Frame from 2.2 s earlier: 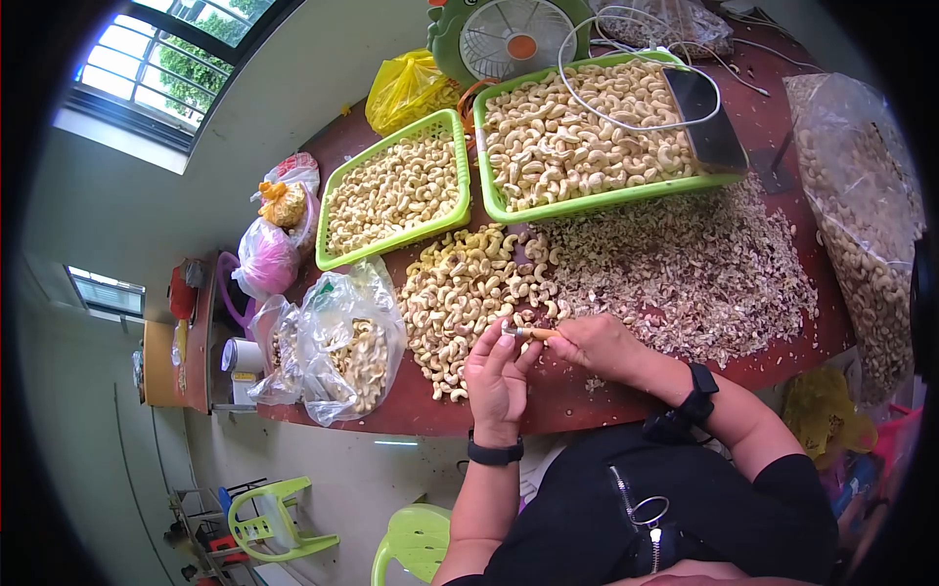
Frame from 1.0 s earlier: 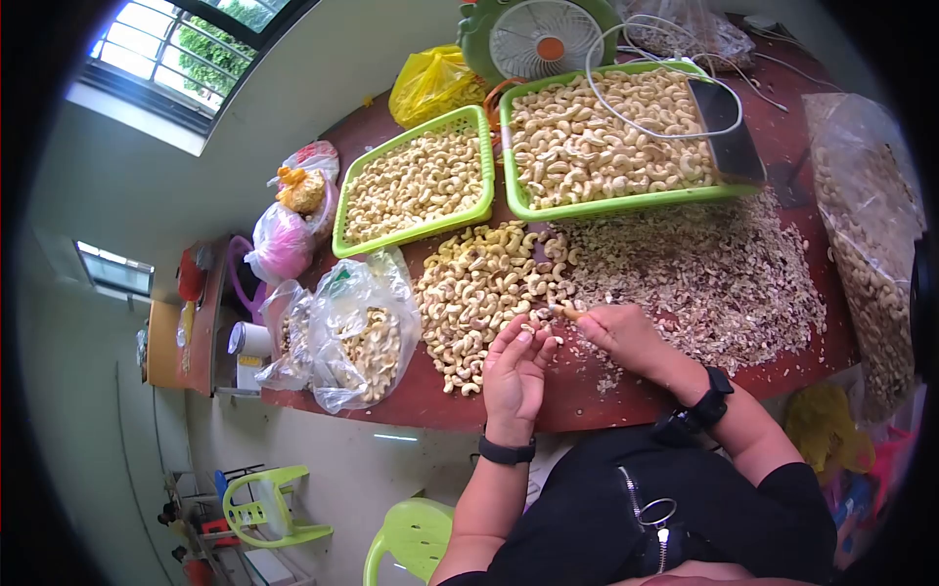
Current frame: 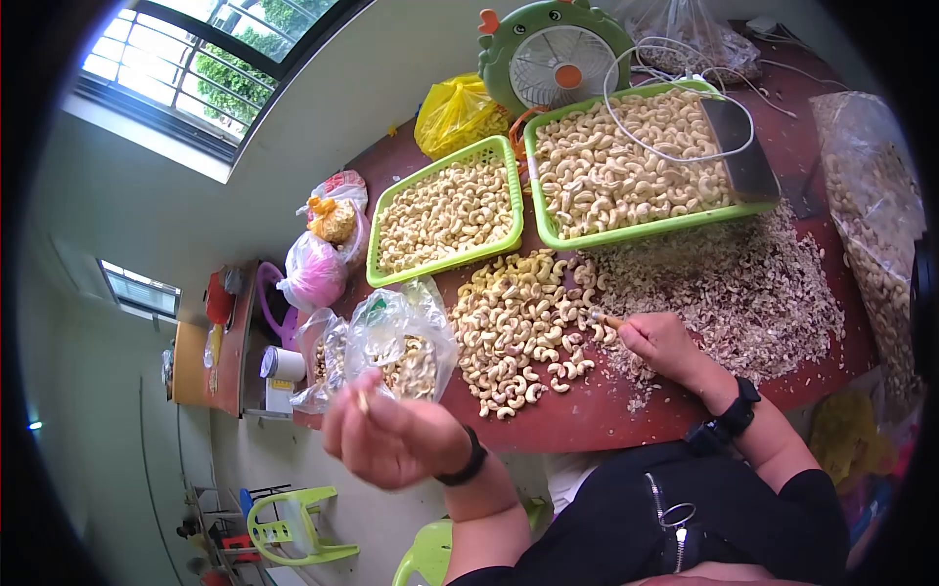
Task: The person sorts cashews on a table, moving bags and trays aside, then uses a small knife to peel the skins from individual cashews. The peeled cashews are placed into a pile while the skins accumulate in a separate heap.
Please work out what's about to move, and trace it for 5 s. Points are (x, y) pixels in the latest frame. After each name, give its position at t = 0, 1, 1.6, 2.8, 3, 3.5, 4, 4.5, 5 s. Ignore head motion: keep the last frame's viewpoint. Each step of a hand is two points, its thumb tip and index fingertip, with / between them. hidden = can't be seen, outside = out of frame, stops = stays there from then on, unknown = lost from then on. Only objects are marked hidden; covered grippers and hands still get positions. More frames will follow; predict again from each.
small wooden-handled knife: (615, 322) (623, 303) (627, 303) (609, 327) (610, 328) (607, 330) (593, 351) (595, 347) (600, 344)
cashew nut: hidden hidden hidden hidden hidden (541, 356) (562, 344) (566, 350) (558, 344)
left hand: (367, 402)/(355, 404) (522, 347)/(520, 340) (493, 372)/(490, 366) (543, 372)/(536, 365) (551, 364)/(544, 357) (536, 355)/(532, 342) (565, 359)/(561, 328) (568, 359)/(564, 339) (548, 354)/(558, 335)
right hand: (621, 332)/(636, 340) (633, 314)/(646, 327) (632, 313)/(646, 325) (617, 337)/(629, 344) (618, 337)/(630, 344) (616, 341)/(630, 348) (604, 361)/(619, 364) (603, 359)/(619, 361) (609, 355)/(621, 360)

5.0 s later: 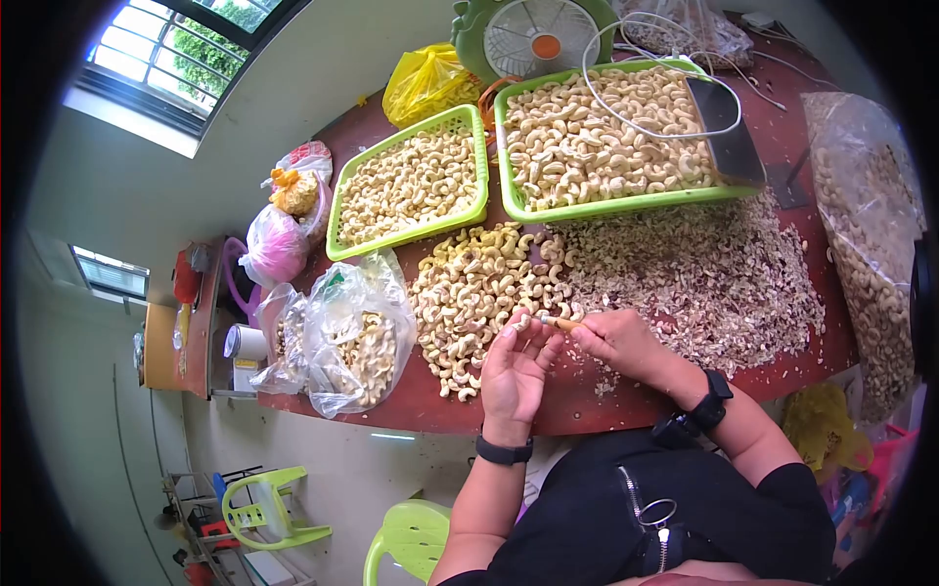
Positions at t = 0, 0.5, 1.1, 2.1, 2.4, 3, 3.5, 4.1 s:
small wooden-handled knife: (566, 324) (562, 336) (559, 339) (560, 342) (559, 340) (560, 340) (562, 335) (580, 304)
cashew nut: (521, 322) (526, 321) (519, 322) (522, 339) (518, 330) (516, 328) (520, 343) hidden
left hand: (510, 333)/(522, 313) (524, 339)/(517, 308) (522, 340)/(514, 310) (528, 352)/(512, 327) (514, 345)/(516, 321) (514, 343)/(511, 318) (509, 346)/(518, 340) (382, 261)/(339, 253)
right hand: (576, 336)/(588, 341) (574, 344)/(587, 351) (571, 351)/(580, 352) (569, 356)/(584, 353) (570, 353)/(585, 352) (569, 353)/(585, 352) (572, 348)/(586, 348) (589, 318)/(601, 326)

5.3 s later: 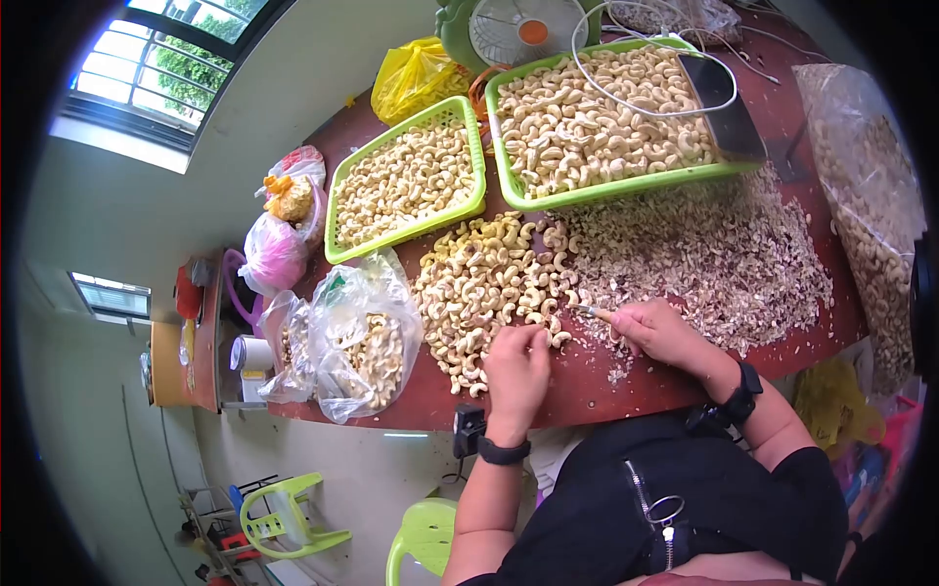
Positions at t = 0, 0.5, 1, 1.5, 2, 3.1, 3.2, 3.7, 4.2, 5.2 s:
small wooden-handled knife: (603, 315) (598, 319) (581, 336) (578, 340) (583, 336) (586, 350) (581, 350) (584, 352) (584, 350) (588, 344)
cashew nut: hidden (539, 316) (552, 327) (549, 334) (550, 334) (553, 348) (558, 343) (560, 348) (558, 342) (561, 340)
left hand: (539, 333)/(534, 325) (547, 328)/(540, 315) (549, 340)/(544, 317) (555, 347)/(551, 320) (552, 343)/(550, 325) (559, 366)/(557, 331) (562, 361)/(559, 329) (564, 364)/(562, 338) (561, 358)/(555, 329) (550, 347)/(556, 332)
right hand: (614, 318)/(622, 339) (608, 325)/(621, 343) (592, 340)/(607, 353) (590, 345)/(609, 360) (593, 340)/(605, 360) (592, 353)/(604, 372) (592, 347)/(604, 366) (592, 352)/(608, 372) (594, 351)/(610, 374) (597, 345)/(607, 369)

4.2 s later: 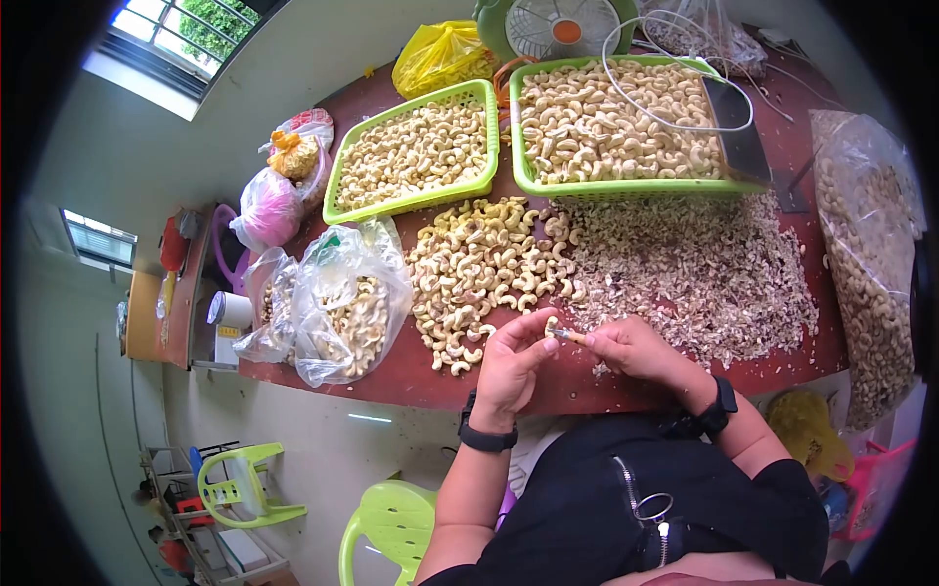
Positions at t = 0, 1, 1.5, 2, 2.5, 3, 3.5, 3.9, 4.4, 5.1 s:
left hand: (554, 341)/(551, 312) (543, 329)/(551, 316) (548, 327)/(549, 315) (549, 325)/(550, 314) (548, 326)/(551, 315) (547, 323)/(551, 310) (548, 330)/(551, 317) stops

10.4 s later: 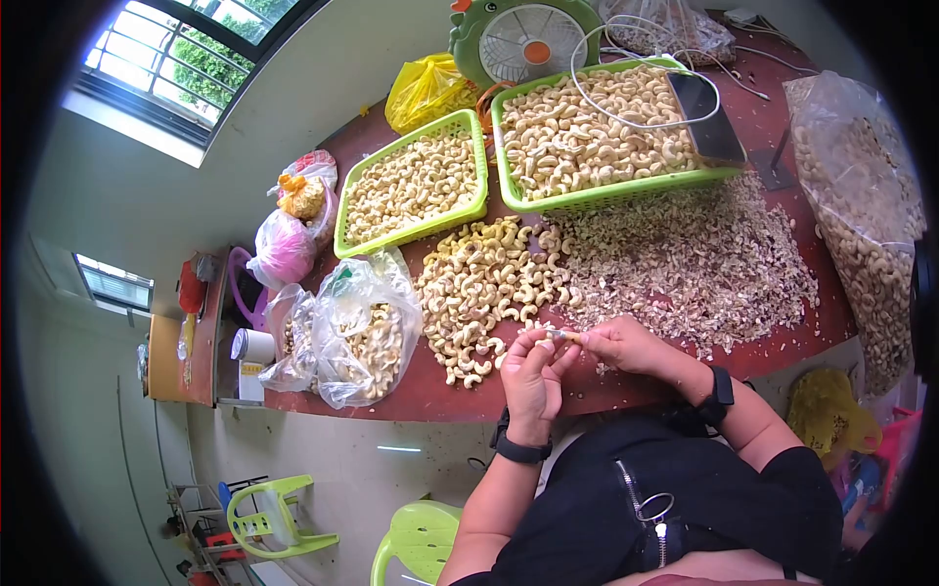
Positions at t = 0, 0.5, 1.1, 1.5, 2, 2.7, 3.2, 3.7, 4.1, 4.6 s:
small wooden-handled knife: (574, 337) (578, 333) (575, 337) (576, 340) (573, 344) (573, 341) (575, 337) (584, 326) stops
right hand: (581, 337)/(594, 363) (584, 333)/(602, 361) (584, 335)/(602, 364) (582, 340)/(601, 367) (582, 342)/(600, 369) (581, 340)/(590, 367) (583, 337)/(595, 365) (589, 327)/(605, 353) stops

